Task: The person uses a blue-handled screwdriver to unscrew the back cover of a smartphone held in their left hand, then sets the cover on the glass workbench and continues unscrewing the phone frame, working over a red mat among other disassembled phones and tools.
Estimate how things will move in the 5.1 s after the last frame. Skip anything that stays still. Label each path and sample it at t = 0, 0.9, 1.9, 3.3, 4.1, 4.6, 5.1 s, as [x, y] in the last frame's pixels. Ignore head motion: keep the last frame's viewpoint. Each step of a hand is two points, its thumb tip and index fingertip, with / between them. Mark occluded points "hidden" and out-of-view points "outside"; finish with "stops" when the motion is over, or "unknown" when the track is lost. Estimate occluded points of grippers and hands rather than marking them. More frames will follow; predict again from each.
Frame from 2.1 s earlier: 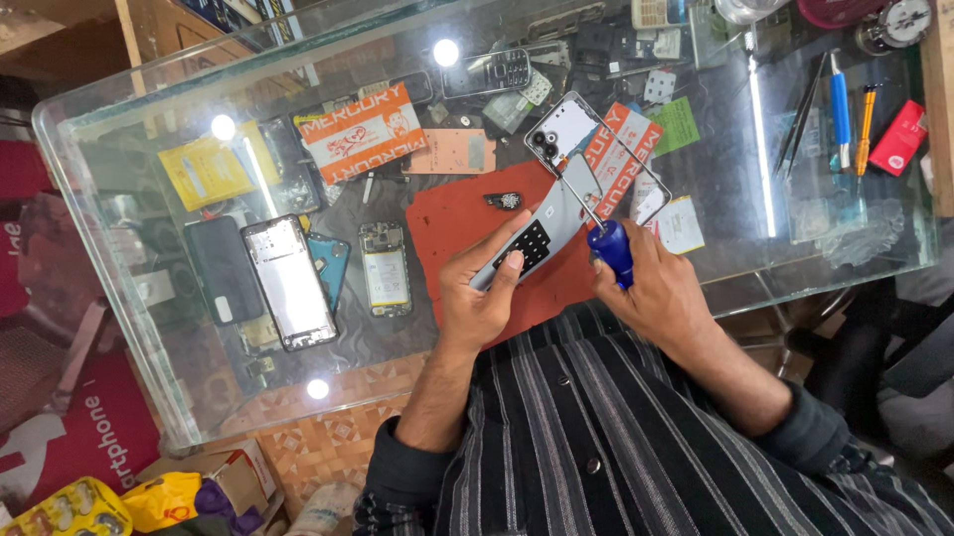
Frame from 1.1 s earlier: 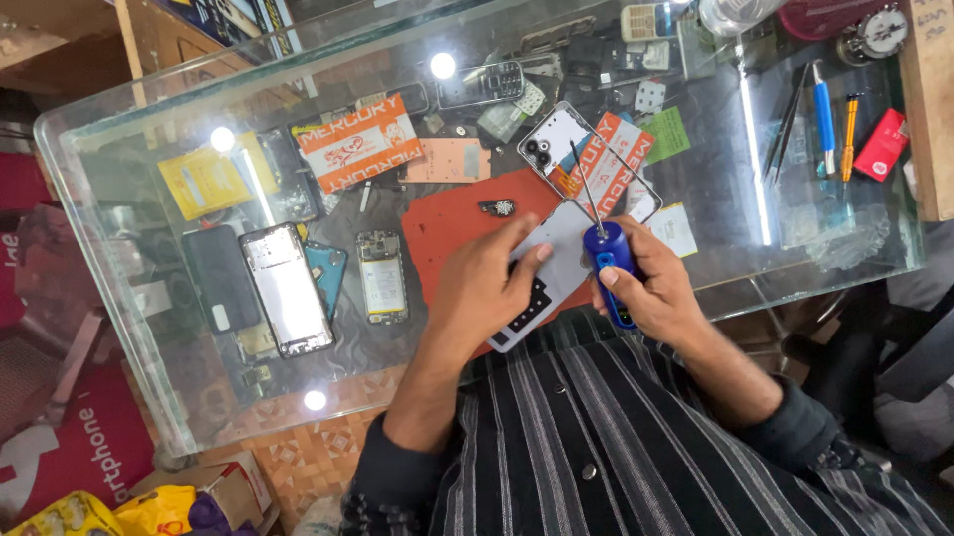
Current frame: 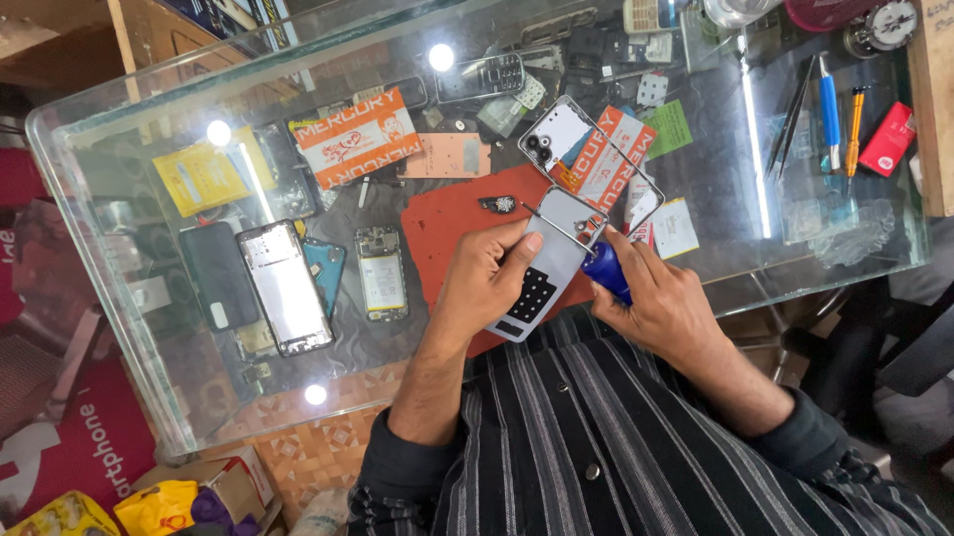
grey phone back cover: [547, 265] [544, 265] [546, 268] [551, 271] [550, 273] [564, 264] [598, 247]
left hand: [547, 225]/[557, 233] [543, 224]/[557, 230] [548, 226]/[561, 190] [559, 221]/[565, 193] [556, 222]/[559, 190] [566, 215]/[564, 183] [591, 209]/[580, 178]
right hand: [597, 286]/[614, 229] [593, 286]/[608, 233] [601, 288]/[614, 223] [604, 286]/[617, 220] [606, 284]/[621, 218] [603, 283]/[625, 215] [605, 279]/[640, 207]

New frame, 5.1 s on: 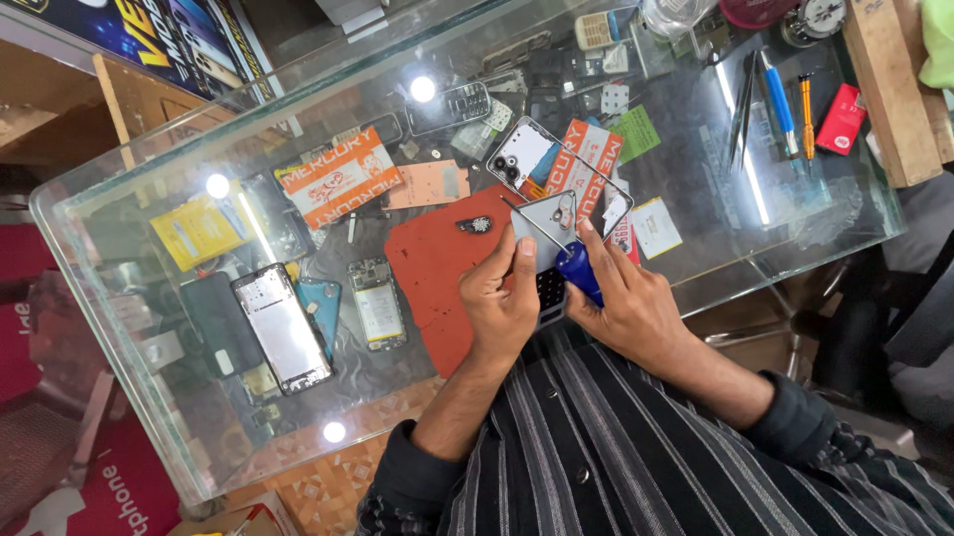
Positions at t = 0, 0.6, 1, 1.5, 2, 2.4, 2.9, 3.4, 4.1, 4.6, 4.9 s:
blue-handled electric screwdriver: [578, 270] [586, 262] [570, 273] [566, 274] [561, 278] [559, 278] [559, 278] [559, 276] [563, 273] stops
left hand: [533, 224]/[522, 197] [508, 208]/[508, 188] [511, 205]/[530, 212] [506, 215]/[525, 232] [511, 223]/[528, 213] [509, 219]/[531, 220] [508, 223]/[530, 229] [509, 224]/[529, 218] [509, 226]/[530, 222] [512, 224]/[522, 256] [512, 226]/[524, 246]
right hand: [567, 287]/[586, 216] [567, 278]/[566, 204] [558, 289]/[562, 214] [552, 288]/[565, 215] [550, 292]/[563, 218] [547, 295]/[561, 221] [550, 293]/[562, 220] [549, 293]/[564, 219] [553, 289]/[569, 217] [555, 286]/[572, 213] [557, 283]/[575, 209]

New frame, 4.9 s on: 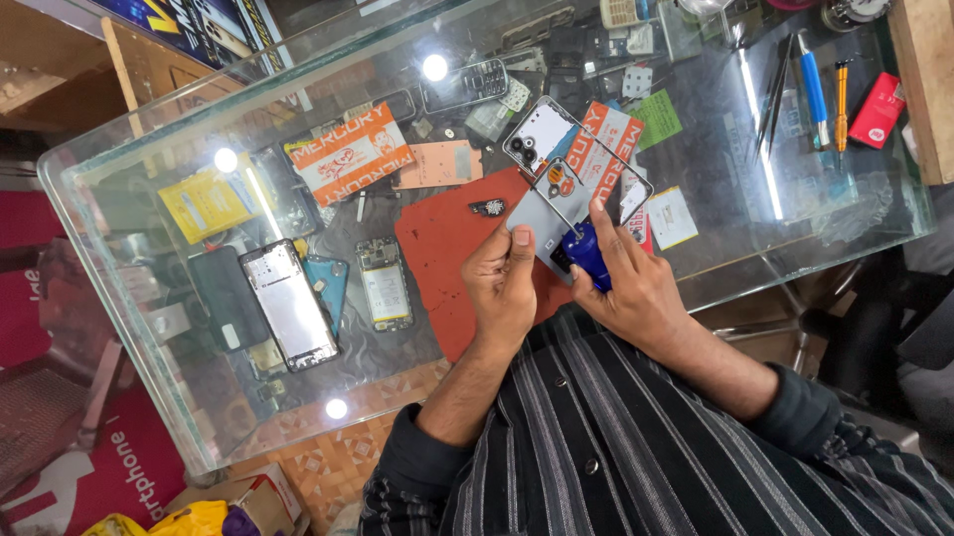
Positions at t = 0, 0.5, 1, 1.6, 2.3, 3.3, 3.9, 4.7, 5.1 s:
grey phone back cover: [553, 232] [553, 233] [557, 233] [557, 232] [559, 231] [559, 232] [472, 279] [473, 290] [472, 288]
blue-handled electric screwdriver: [586, 252] [586, 252] [589, 250] [592, 246] [597, 241] [604, 237] [600, 279] [591, 275] [590, 275]
left hand: [531, 203]/[543, 225] [533, 207]/[546, 194] [534, 203]/[540, 179] [534, 207]/[535, 174] [535, 209]/[533, 175] [535, 217]/[535, 181] [444, 207]/[457, 193] [454, 225]/[467, 210] [453, 225]/[464, 209]
right hand: [573, 266]/[596, 189] [571, 268]/[596, 190] [575, 263]/[599, 187] [579, 258]/[604, 183] [582, 256]/[609, 177] [588, 249]/[618, 170] [603, 296]/[594, 238] [594, 295]/[584, 240] [593, 295]/[581, 238]

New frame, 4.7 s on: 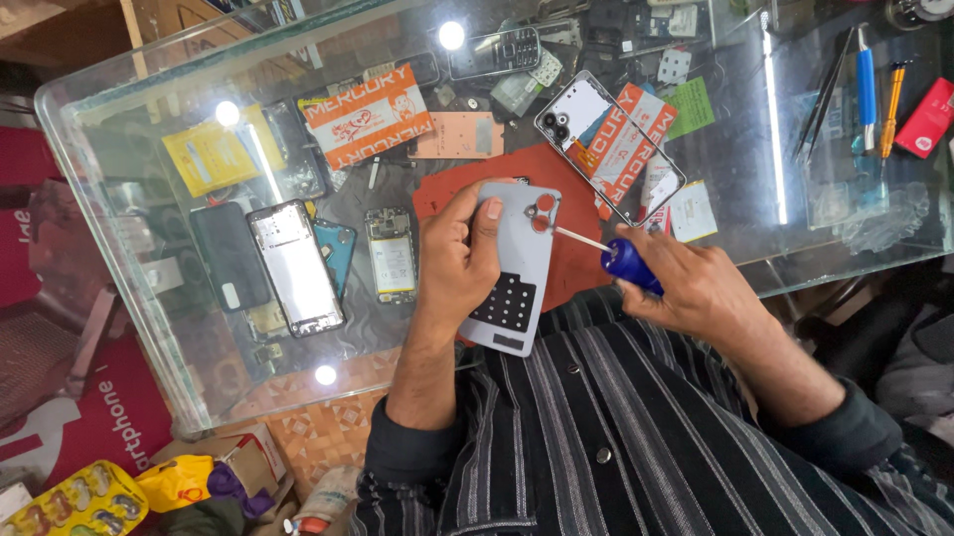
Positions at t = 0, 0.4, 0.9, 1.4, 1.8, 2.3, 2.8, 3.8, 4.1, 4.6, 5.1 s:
blue-handled electric screwdriver: [629, 264] [628, 263] [625, 265] [631, 263] [637, 259] [640, 257] [641, 257] [642, 250] [643, 249] [639, 253] [647, 250]
right hand: [628, 284]/[626, 226] [628, 284]/[623, 224] [624, 287]/[621, 229] [631, 282]/[628, 225] [638, 277]/[636, 219] [638, 276]/[639, 220] [639, 277]/[638, 219] [641, 270]/[639, 210] [637, 271]/[642, 210] [636, 274]/[638, 215] [645, 270]/[645, 210]

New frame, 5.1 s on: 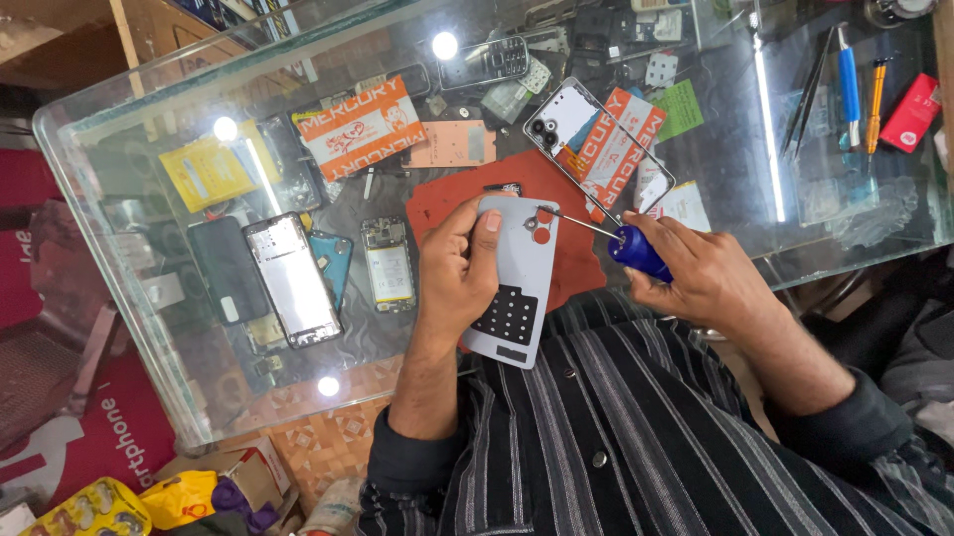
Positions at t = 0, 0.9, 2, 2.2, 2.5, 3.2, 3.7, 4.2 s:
grey phone back cover: [511, 281] [507, 283] [550, 269] [581, 255] [570, 256] [547, 260] [518, 276] [525, 272]
blue-handled electric screwdriver: [637, 252] [635, 249] [647, 286] [652, 285] [652, 271] [638, 255] stops
left hand: [496, 214]/[510, 197] [491, 211]/[510, 197] [533, 216]/[535, 210] [553, 214]/[547, 192] [543, 210]/[551, 195] [519, 208]/[530, 196] [496, 213]/[504, 192] [497, 220]/[503, 198]
right hand: [635, 272]/[633, 212] [636, 268]/[631, 211] [631, 305]/[650, 246] [642, 305]/[658, 241] [642, 290]/[659, 226] [632, 271]/[641, 210] [640, 273]/[640, 211] [630, 276]/[633, 213]

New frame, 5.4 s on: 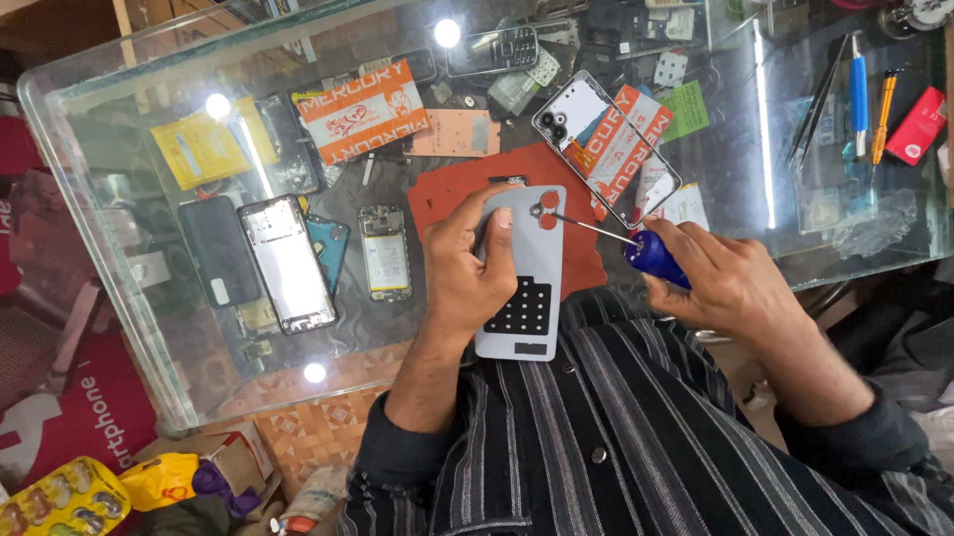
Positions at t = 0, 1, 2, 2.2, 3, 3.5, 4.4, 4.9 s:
grey phone back cover: [520, 272] [521, 267] [532, 277] [531, 278] [403, 292] [212, 327] [339, 322] [339, 322]
blue-handled electric screwdriver: [653, 258] [650, 255] [650, 247] [649, 247] [695, 261] [549, 318] [566, 340] [576, 336]
black tweezers: [815, 107] [815, 107] [815, 107] [815, 107] [815, 107] [811, 116] [803, 132] [624, 268]
left hand: [507, 209]/[514, 186] [503, 206]/[512, 182] [518, 214]/[528, 192] [517, 215]/[526, 193] [387, 222]/[380, 197] [202, 279]/[152, 252] [589, 275]/[599, 297] [606, 321]/[600, 332]
right hand: [650, 277]/[657, 220] [643, 274]/[650, 221] [638, 266]/[647, 209] [639, 265]/[646, 209] [701, 235]/[667, 203] [533, 301]/[534, 264] [847, 128]/[872, 130] [654, 294]/[640, 277]

